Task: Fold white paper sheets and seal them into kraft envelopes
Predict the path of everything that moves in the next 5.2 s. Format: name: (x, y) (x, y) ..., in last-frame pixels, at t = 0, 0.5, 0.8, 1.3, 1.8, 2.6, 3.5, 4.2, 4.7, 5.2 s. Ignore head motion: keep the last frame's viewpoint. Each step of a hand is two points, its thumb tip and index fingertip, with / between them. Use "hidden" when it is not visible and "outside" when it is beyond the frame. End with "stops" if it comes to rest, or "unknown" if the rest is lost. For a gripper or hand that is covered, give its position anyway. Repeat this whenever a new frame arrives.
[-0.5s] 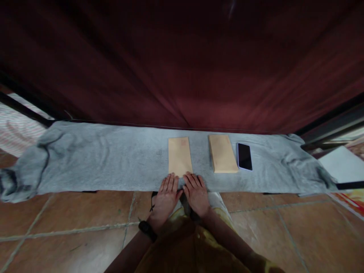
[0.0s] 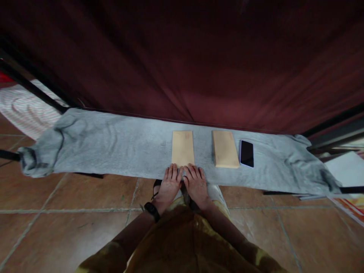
kraft envelope: (183, 148) (183, 148) (183, 148) (183, 148) (183, 148) (183, 148) (184, 147) (194, 144) (187, 149) (186, 149)
left hand: (180, 181)/(182, 168) (180, 182)/(179, 169) (179, 182)/(177, 168) (175, 179)/(176, 168) (183, 164)/(172, 160) (175, 164)/(168, 162) (182, 163)/(177, 164) (197, 167)/(193, 170) (185, 168)/(181, 168) unknown
right hand: (185, 178)/(184, 168) (186, 179)/(187, 168) (191, 177)/(192, 167) (179, 178)/(181, 167) (184, 177)/(185, 166) (188, 178)/(191, 167) (189, 172)/(190, 163) (201, 161)/(197, 164) (199, 162)/(200, 166) (197, 164)/(198, 160)

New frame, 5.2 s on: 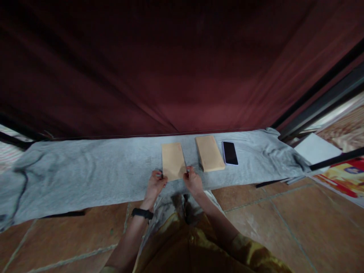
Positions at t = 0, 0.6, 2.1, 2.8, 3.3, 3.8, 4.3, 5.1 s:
kraft envelope: (173, 161) (173, 159) (173, 160) (173, 160) (173, 160) (173, 160) (172, 159) (209, 148)
right hand: (186, 174)/(186, 170) (175, 189)/(171, 180) (188, 187)/(184, 177) (186, 186)/(183, 177) (181, 188)/(178, 179) (187, 183)/(184, 175) (185, 173)/(183, 171) (224, 162)/(223, 160)

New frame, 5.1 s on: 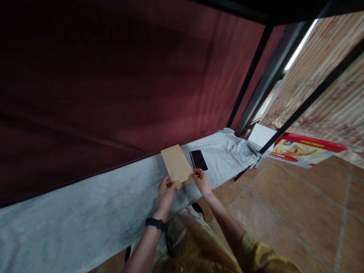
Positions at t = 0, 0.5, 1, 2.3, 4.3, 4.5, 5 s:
smartphone in a lavender case: (198, 160) (198, 160) (198, 160) (202, 161) (148, 200) (143, 195) (143, 193)
left hand: (177, 182)/(172, 176) (177, 184)/(172, 177) (176, 184)/(175, 177) (177, 206)/(175, 200) (138, 202)/(155, 195) (135, 196)/(149, 188) (135, 196)/(149, 188)
right hand: (194, 174)/(193, 172) (195, 176)/(194, 173) (195, 176)/(193, 172) (200, 164)/(206, 158) (165, 196)/(162, 191) (158, 194)/(156, 189) (147, 206)/(152, 190)

